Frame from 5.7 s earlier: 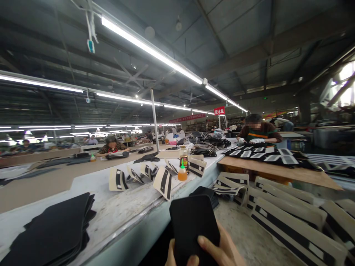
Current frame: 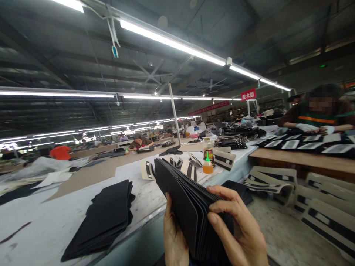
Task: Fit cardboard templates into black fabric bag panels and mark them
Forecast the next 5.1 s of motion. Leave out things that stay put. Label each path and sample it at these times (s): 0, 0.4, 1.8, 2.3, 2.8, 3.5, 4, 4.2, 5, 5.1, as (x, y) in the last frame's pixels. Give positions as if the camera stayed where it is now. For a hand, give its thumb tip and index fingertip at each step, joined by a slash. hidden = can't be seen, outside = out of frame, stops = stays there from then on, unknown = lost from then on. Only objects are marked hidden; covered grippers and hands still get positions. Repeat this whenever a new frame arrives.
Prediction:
stack of black fabric panels: (187, 209) (188, 209) (266, 214) (242, 205) (221, 197) stops
uneven pile of black fabric panels: (103, 218) (103, 218) (103, 218) (103, 218) (103, 218) (108, 213) (109, 236) (121, 226) (108, 214) (108, 214)
stack of black fabric panels: hidden hidden hidden hidden hidden hidden hidden hidden (244, 196) (234, 186)
left hand: (175, 194)/(187, 192) (175, 195)/(186, 191) (241, 231)/(245, 243) (246, 240)/(242, 244) (90, 214)/(86, 209) (101, 211)/(98, 210) (100, 256)/(96, 244) unknown
right hand: (212, 211)/(210, 215) (213, 211)/(203, 210) (272, 208)/(271, 207) unknown

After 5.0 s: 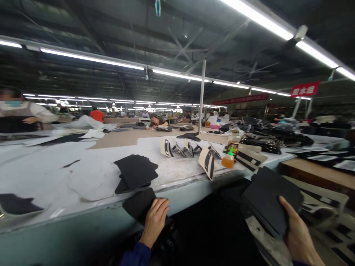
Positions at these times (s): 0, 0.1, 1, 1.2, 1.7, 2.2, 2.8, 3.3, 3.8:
stack of black fabric panels: (271, 199) (258, 186) (278, 210) (284, 245) (267, 213) (269, 220) (258, 213) stops
loose black fabric panels: (141, 205) (138, 208) (138, 207) (139, 207) (152, 213) (150, 212) (172, 221) (267, 181) hidden
left hand: (166, 206)/(169, 201) (163, 206)/(168, 200) (162, 204)/(164, 196) (161, 202)/(161, 193) (162, 203)/(162, 194) (155, 208)/(168, 201) (177, 213)/(179, 220) (125, 167)/(114, 160) (134, 165)/(134, 165)
right hand: (272, 195)/(272, 194) (263, 187)/(263, 186) (282, 207)/(279, 208) (293, 231)/(289, 232) (280, 212)/(279, 212) (278, 217)/(279, 217) (184, 238)/(179, 218) (282, 201)/(279, 186) (211, 185)/(212, 179)

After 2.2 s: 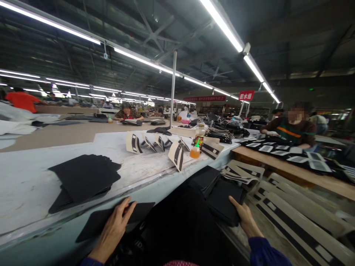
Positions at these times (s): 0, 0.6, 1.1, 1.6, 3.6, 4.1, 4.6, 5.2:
uneven pile of black fabric panels: (84, 179) (84, 179) (84, 179) (87, 176) (148, 198) (236, 207) (219, 181) (215, 174)
loose black fabric panels: (114, 220) (141, 225) (226, 168) hidden hidden hidden hidden hidden
left hand: (121, 215)/(137, 203) (146, 215)/(148, 222) (71, 173)/(52, 166) (88, 168)/(89, 169) (141, 222)/(112, 195) (241, 230)/(227, 197) (217, 176)/(214, 169) (210, 189)/(209, 176)
right hand: (232, 195)/(232, 195) (154, 239)/(148, 219) (235, 183)/(234, 171) (182, 179)/(183, 172) unknown

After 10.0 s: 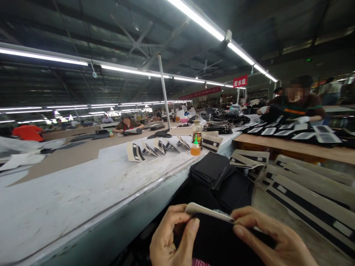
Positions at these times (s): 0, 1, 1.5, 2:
single black fabric panel: (216, 240) (207, 238) (207, 235) (210, 235)
left hand: (194, 214)/(196, 225) (189, 211)/(190, 230) (189, 206)/(189, 222) (190, 203)/(180, 218)

